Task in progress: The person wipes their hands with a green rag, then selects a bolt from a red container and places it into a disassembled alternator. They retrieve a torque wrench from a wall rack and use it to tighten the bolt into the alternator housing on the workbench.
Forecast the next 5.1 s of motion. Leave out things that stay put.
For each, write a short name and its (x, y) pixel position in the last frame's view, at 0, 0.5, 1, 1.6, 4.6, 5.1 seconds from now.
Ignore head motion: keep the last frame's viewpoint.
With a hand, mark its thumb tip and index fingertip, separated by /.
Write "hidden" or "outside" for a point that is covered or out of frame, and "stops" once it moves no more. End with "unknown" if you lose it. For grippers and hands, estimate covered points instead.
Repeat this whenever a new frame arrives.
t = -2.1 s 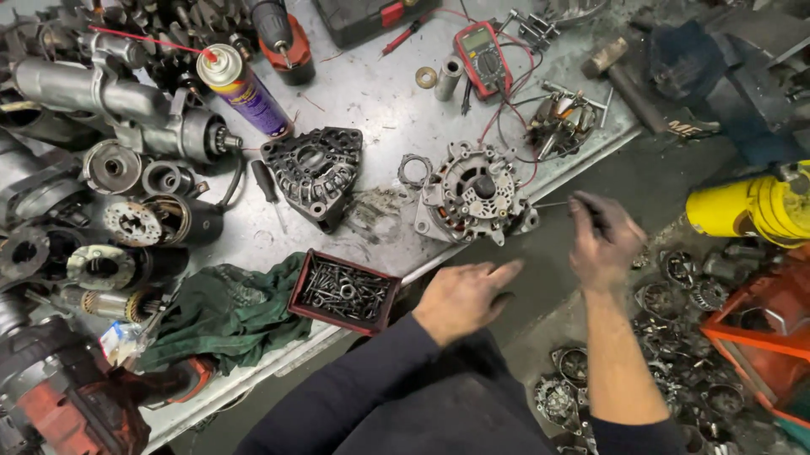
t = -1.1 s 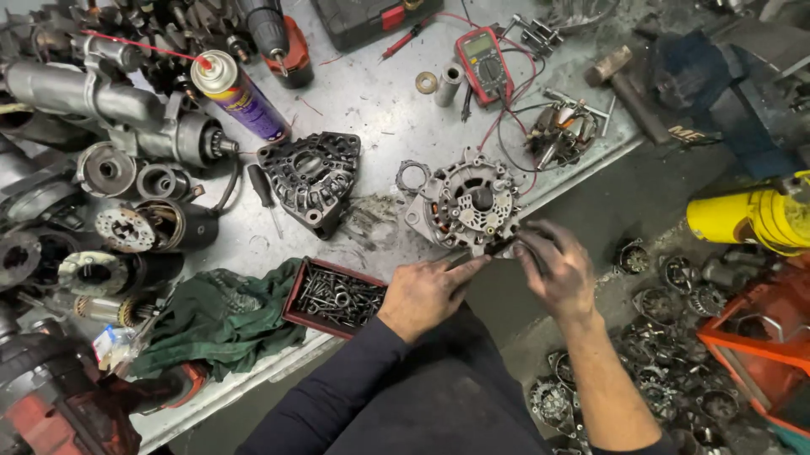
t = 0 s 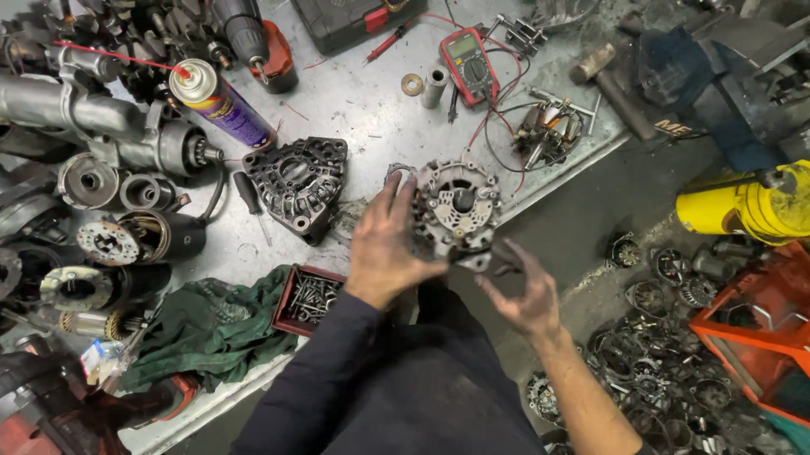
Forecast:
silver alternator housing: (456, 209) (448, 202) (440, 192) (408, 198) stops
left hand: (449, 269)/(404, 177) (434, 270)/(405, 217) (399, 300)/(378, 264) (397, 289)/(388, 275) outside outside
right hand: (481, 280)/(509, 239) (463, 251)/(505, 206) (455, 243)/(500, 195) (448, 236)/(495, 188) unknown

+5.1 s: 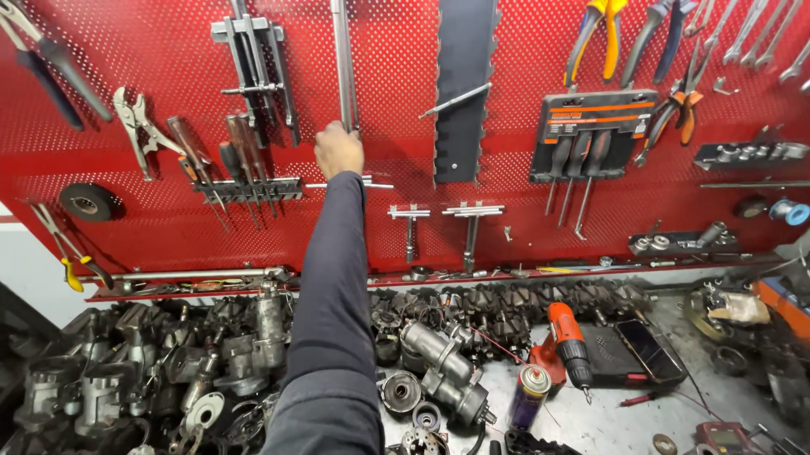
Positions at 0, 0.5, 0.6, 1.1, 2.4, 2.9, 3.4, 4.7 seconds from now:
long steel T-handle socket wrench: (351, 61) (363, 53) (371, 62) (486, 160) hidden outside outside outside
second steel T-handle socket wrench: (342, 61) (356, 53) (362, 58) (464, 161) (351, 67) hidden hidden hidden
left hand: (356, 130)/(342, 130) (378, 143)/(365, 143) (387, 157)/(374, 159) (461, 280)/(458, 266) (374, 150)/(345, 139) unknown

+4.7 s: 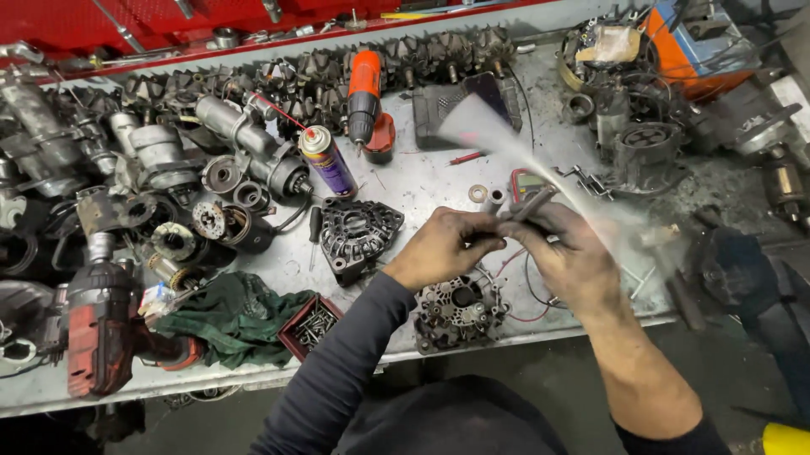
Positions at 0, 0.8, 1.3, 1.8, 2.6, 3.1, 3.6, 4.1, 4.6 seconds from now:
long steel T-handle socket wrench: (521, 212) (509, 212) (513, 214) (518, 214) (545, 211) (533, 215) (531, 212) (543, 218) (547, 217)
left hand: (501, 247)/(508, 230) (508, 238)/(496, 211) (509, 252)/(490, 226) (495, 241)/(493, 221) (455, 341)/(470, 284) (457, 342)/(468, 280) (459, 344)/(476, 280) (457, 344)/(474, 282) (455, 356)/(448, 341)
right hand: (508, 226)/(514, 203) (491, 224)/(497, 204) (504, 228)/(514, 202) (493, 220)/(515, 201) (521, 218)/(522, 185) (509, 225)/(521, 210) (512, 223)/(513, 199) (512, 221)/(527, 209) (520, 223)/(523, 215)

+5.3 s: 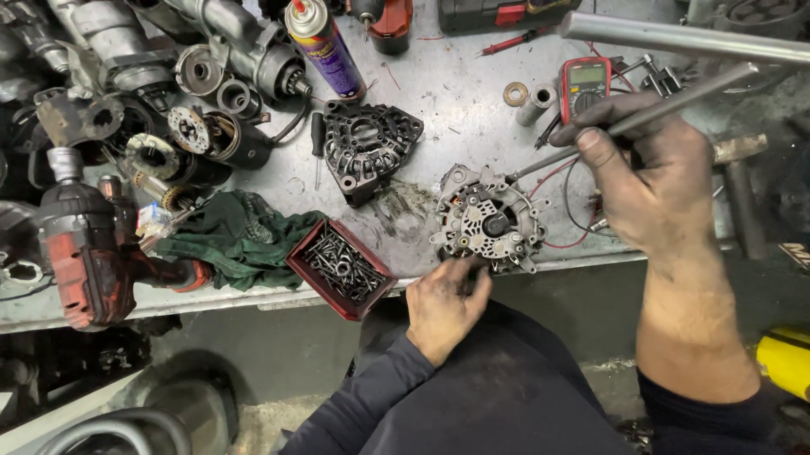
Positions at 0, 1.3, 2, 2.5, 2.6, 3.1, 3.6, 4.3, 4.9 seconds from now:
long steel T-handle socket wrench: (626, 124) (641, 124) (643, 128) (640, 125) (638, 126) (643, 127) (646, 126) (614, 109) (615, 116)
left hand: (485, 274)/(477, 264) (493, 281)/(485, 270) (490, 277)/(484, 264) (488, 275)/(480, 263) (488, 274)/(479, 262) (482, 271)/(477, 259) (488, 267)/(484, 192) (488, 268)/(484, 220) (486, 266)/(485, 240)
right hand: (582, 134)/(587, 120) (588, 138)/(593, 126) (587, 140)/(594, 125) (586, 140)/(593, 130) (586, 139)/(591, 129) (589, 141)/(595, 127) (594, 138)/(597, 126) (559, 138)/(581, 117) (559, 137)/(574, 127)

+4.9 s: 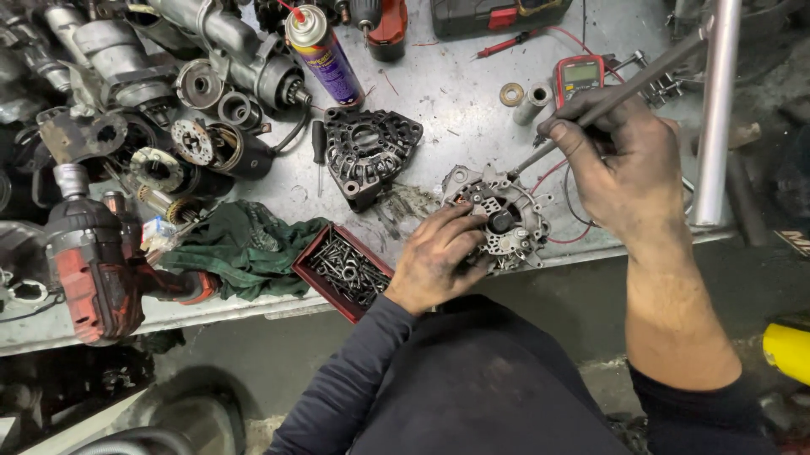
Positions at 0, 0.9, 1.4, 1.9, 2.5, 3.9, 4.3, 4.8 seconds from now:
long steel T-handle socket wrench: (607, 105) (601, 86) (605, 84) (621, 82) (630, 76) (685, 86) (725, 217) (584, 388)
left hand: (486, 262)/(483, 236) (481, 268)/(503, 229) (491, 258)/(483, 195) (489, 266)/(479, 249) (474, 277)/(479, 257) (477, 294)/(488, 257) (470, 294)/(488, 263) (466, 289)/(484, 260)
right hand: (551, 129)/(566, 118) (561, 118)/(552, 89) (560, 118)/(552, 99) (561, 120)/(554, 105) (564, 121)/(557, 107) (620, 110)/(617, 91) (638, 263)/(640, 237) (550, 399)/(554, 381)

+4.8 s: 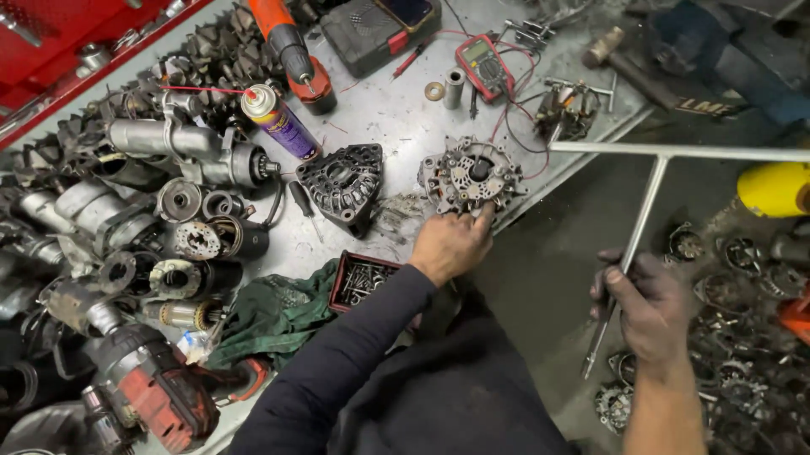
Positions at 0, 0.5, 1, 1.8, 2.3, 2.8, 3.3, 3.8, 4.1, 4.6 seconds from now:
long steel T-handle socket wrench: (633, 246) (587, 288) (497, 265) (413, 261) (390, 263) (404, 261) (529, 264) (528, 34) (485, 31) (594, 38)
left hand: (489, 237)/(489, 204) (485, 260)/(472, 240) (461, 324)/(462, 324) (389, 329)/(394, 331) (369, 334)/(371, 342) (370, 333)/(374, 330) (466, 316)/(463, 298) (490, 248)/(433, 189) (485, 251)/(437, 185) (445, 225)/(417, 170)
right hand: (612, 274)/(606, 260) (571, 305)/(569, 287) (478, 279)/(478, 259) (487, 204)/(496, 202) (484, 202)/(493, 196) (493, 235)/(505, 222) (613, 226)/(564, 206) outside outside outside

